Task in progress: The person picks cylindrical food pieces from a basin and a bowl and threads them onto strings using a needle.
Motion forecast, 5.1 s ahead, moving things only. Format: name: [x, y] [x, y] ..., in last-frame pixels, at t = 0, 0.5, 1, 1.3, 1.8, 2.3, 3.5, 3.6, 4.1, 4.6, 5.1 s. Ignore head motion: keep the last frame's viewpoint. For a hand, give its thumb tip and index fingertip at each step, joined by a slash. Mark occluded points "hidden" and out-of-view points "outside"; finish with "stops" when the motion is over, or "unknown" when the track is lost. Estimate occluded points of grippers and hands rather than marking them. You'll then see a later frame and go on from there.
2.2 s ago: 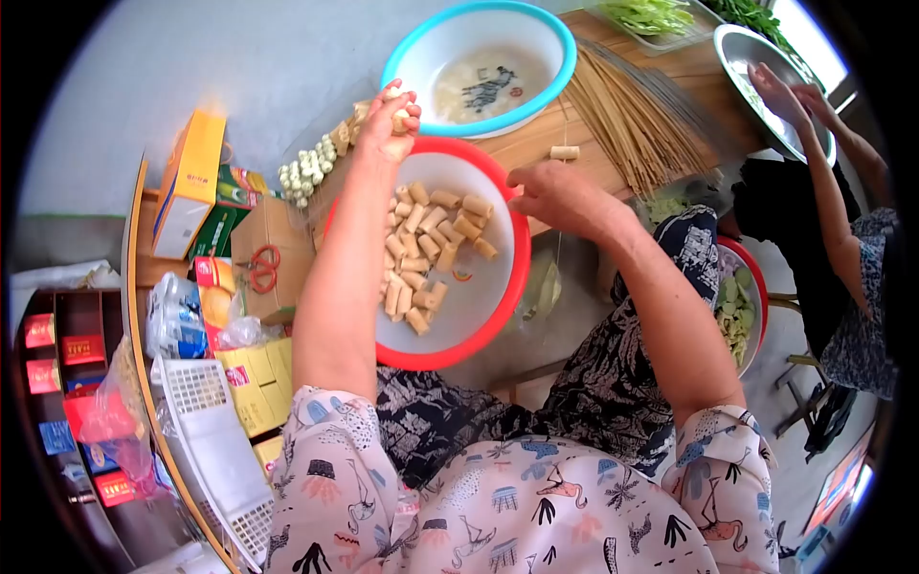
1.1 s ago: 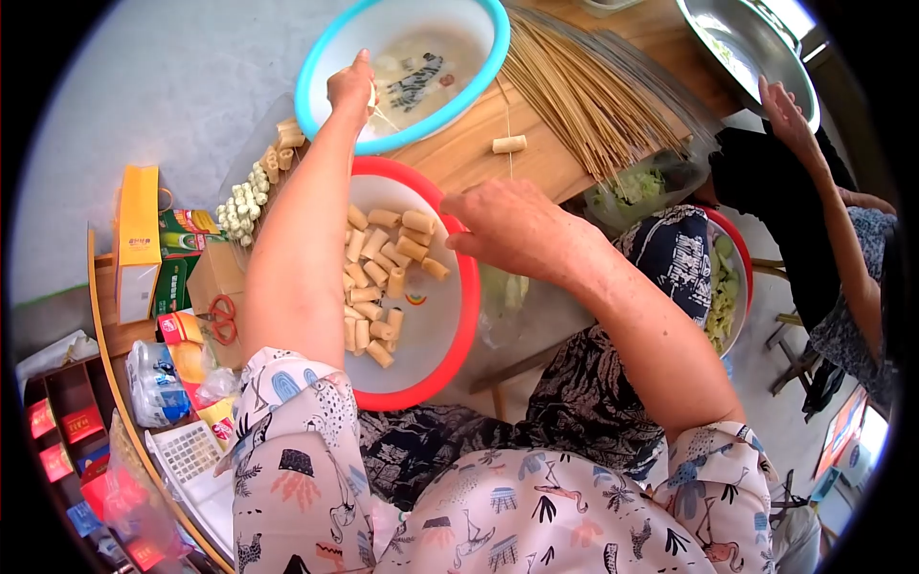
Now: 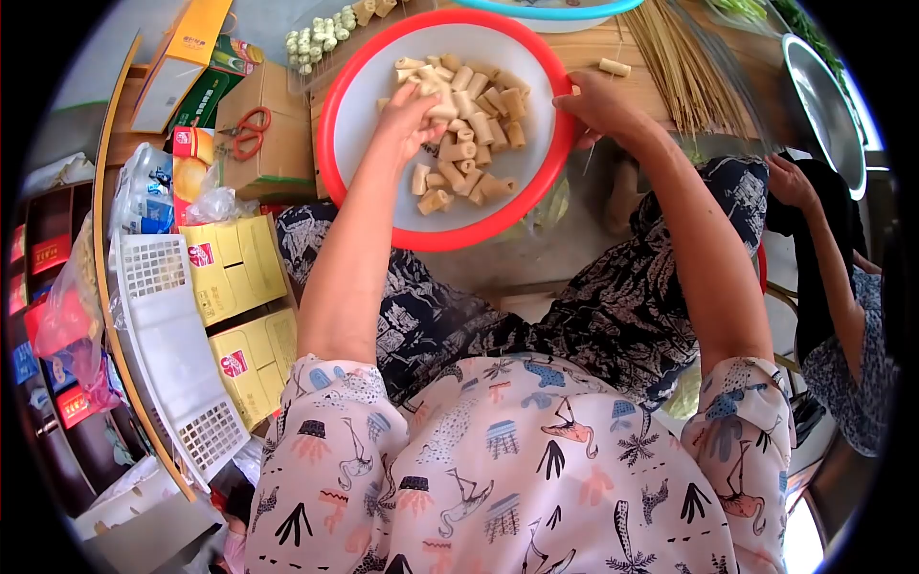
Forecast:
handful of beige food rolls: hidden hidden [396, 115] [411, 119] [437, 126] [412, 179] [388, 100] [389, 62] outside outside outside
left hand: [441, 94]/[415, 86] [435, 149]/[426, 138] [411, 121]/[399, 113] [442, 124]/[434, 120] [441, 122]/[434, 113] [414, 179]/[402, 157] [378, 87]/[383, 76] [360, 44]/[390, 35] outside outside outside
right hand: [553, 99]/[558, 97] [553, 100]/[560, 99] [552, 101]/[563, 101] [555, 103]/[568, 102] [556, 102]/[570, 101] [554, 99]/[570, 106] [561, 104]/[574, 100] [563, 98]/[577, 95] [581, 84]/[588, 79] [589, 86]/[599, 77] [583, 84]/[591, 75]

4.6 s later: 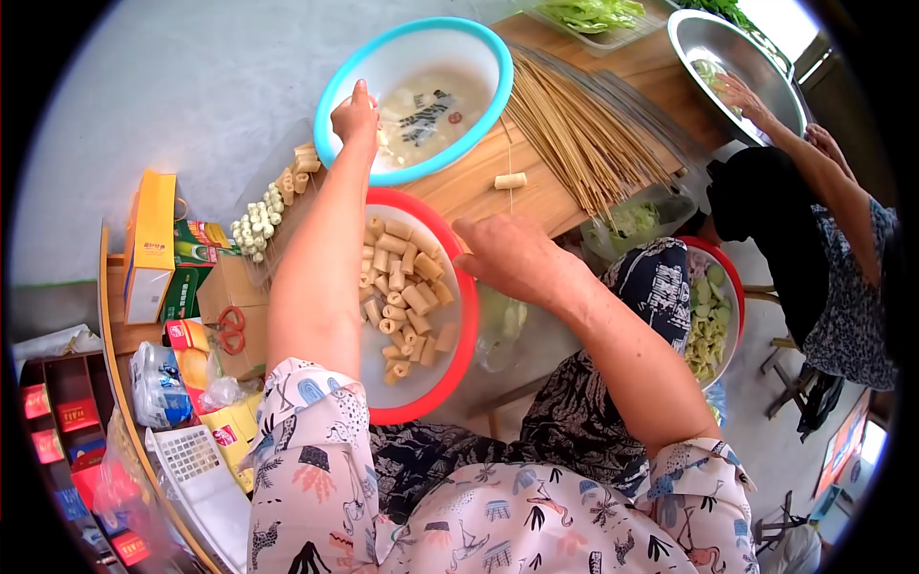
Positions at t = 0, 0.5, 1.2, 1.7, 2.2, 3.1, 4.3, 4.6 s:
handful of beige food rolls: hidden hidden hidden [359, 301] [336, 306] [391, 110] hidden hidden
left hand: [362, 82]/[374, 103] [372, 76]/[380, 100] [326, 272]/[316, 258] [381, 306]/[355, 293] [320, 289]/[335, 279] [378, 67]/[387, 89] [404, 366]/[398, 348] [396, 348]/[391, 333]
right hand: [465, 261]/[475, 241] [458, 264]/[466, 242] [453, 276]/[452, 251] [447, 273]/[453, 252] [458, 269]/[452, 244] [459, 259]/[466, 241] [463, 244]/[466, 215] [464, 262]/[468, 235]

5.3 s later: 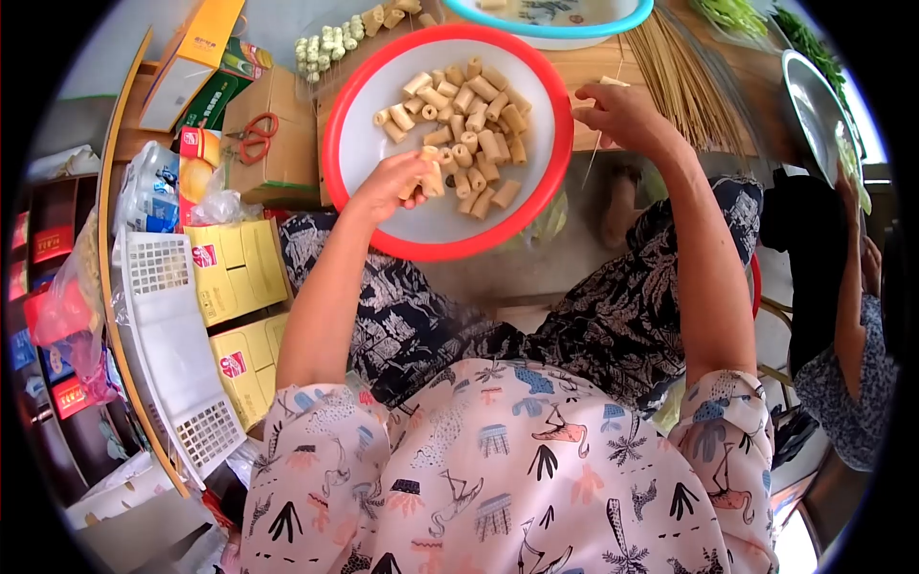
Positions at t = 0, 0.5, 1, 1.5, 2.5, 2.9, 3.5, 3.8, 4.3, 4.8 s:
handful of beige food rolls: [428, 172] [488, 78] outside outside [468, 17] hidden hidden hidden hidden hidden
single beige food roll: [492, 4] [492, 4] [492, 4] [492, 4] [492, 4] [497, 0] outside outside hidden hidden
handful of beige food rolls: hidden hidden hidden hidden hidden hidden hidden hidden [403, 9] outside
left hand: [431, 166]/[440, 164] [461, 48]/[500, 45] outside outside outside/[463, 22] outside outside outside [428, 17]/[421, 16] outside
right hand: [578, 111]/[580, 95] [521, 85]/[520, 76] [569, 51]/[566, 44] [568, 87]/[575, 85] [572, 110]/[570, 99] [566, 106]/[565, 89] [569, 118]/[565, 91] [571, 129]/[565, 104] [562, 127]/[557, 101] [567, 130]/[563, 107]

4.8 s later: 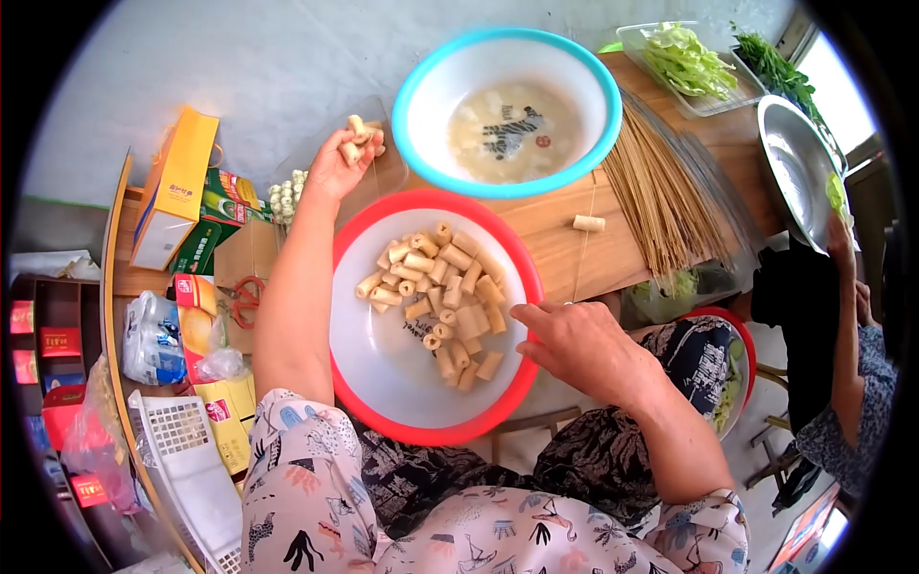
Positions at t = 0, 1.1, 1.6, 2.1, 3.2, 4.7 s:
red-rimmed white basin: [427, 316] [460, 324] [451, 335] [421, 365] [429, 355] [455, 332]
handful of beige food rolls: [360, 139] [466, 102] hidden hidden hidden hidden
handful of beige food rolls: hidden hidden hidden hidden [422, 341] [471, 107]
left hand: [358, 131]/[363, 130] [458, 64]/[474, 73] [484, 104]/[488, 118] [407, 322]/[399, 322] [419, 350]/[431, 321] [462, 60]/[467, 89]
right hand: [531, 350]/[527, 318] [554, 338]/[564, 319] [545, 324]/[547, 302] [534, 311]/[533, 293] [531, 308]/[531, 288] [539, 309]/[548, 299]

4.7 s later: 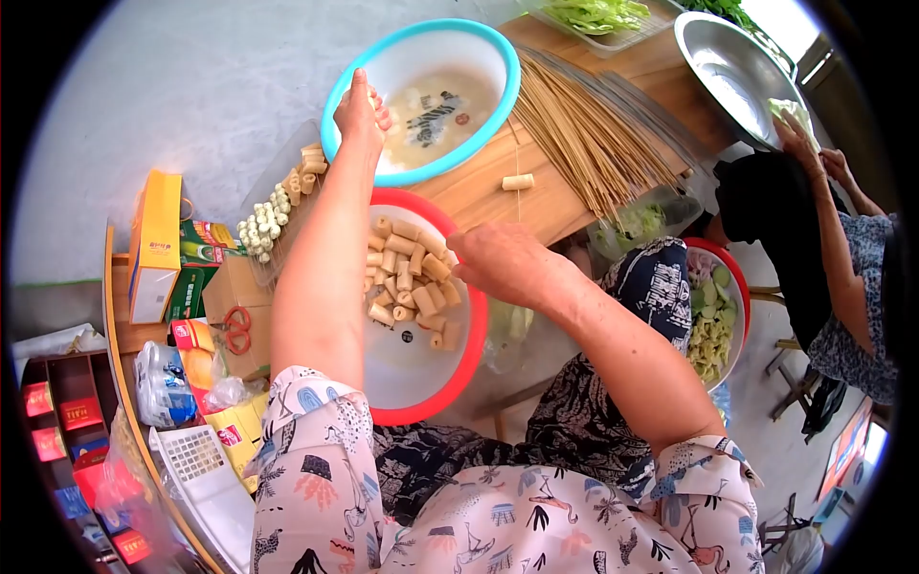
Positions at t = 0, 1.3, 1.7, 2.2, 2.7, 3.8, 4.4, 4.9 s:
red-rimmed white basin: [388, 306] [394, 314] [384, 335] [385, 337] [384, 320] [390, 307] [380, 322] [368, 333]
handful of beige food rolls: [375, 108] [360, 171] hidden hidden hidden hidden hidden hidden
handful of beige food rolls: hidden hidden hidden [450, 328] [363, 263] [384, 119] [360, 190] [348, 309]
left hand: [356, 70]/[367, 94] [354, 136]/[365, 151] [369, 299]/[369, 291] [464, 337]/[463, 322] [336, 242]/[361, 237] [379, 80]/[383, 107] [349, 162]/[363, 186] [371, 318]/[345, 291]
right hand: [463, 269]/[472, 258] [464, 268]/[465, 252] [461, 287]/[461, 271] [459, 279]/[463, 267] [463, 268]/[463, 249] [470, 271]/[477, 255] [468, 264]/[471, 234] [451, 307]/[464, 296]

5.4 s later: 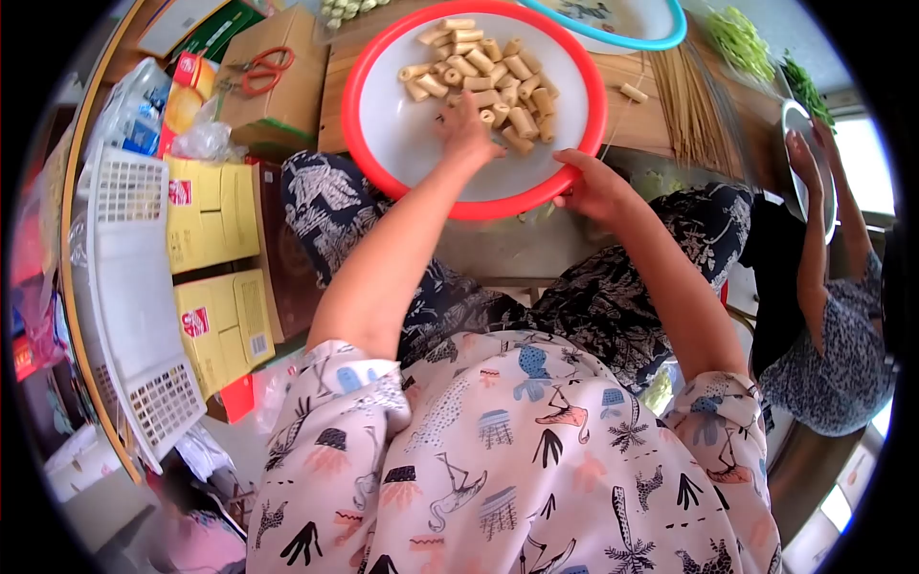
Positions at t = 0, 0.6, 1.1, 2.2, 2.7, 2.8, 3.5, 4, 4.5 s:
red-rimmed white basin: [474, 106] [465, 104] [465, 101] [455, 96] stops
left hand: [503, 153]/[463, 91] [497, 143]/[459, 82] [478, 118]/[445, 82] [452, 117]/[420, 75] [455, 130]/[430, 99] [449, 129]/[426, 101] [446, 127]/[427, 110] [440, 114]/[428, 98] [455, 108]/[439, 81]
right hand: [554, 152]/[546, 158] [537, 161]/[529, 162] [537, 161]/[527, 162] [536, 156]/[525, 155] [533, 148]/[525, 152] [534, 145]/[526, 151] [609, 116]/[612, 103] [596, 150]/[592, 141] [594, 135]/[597, 125]

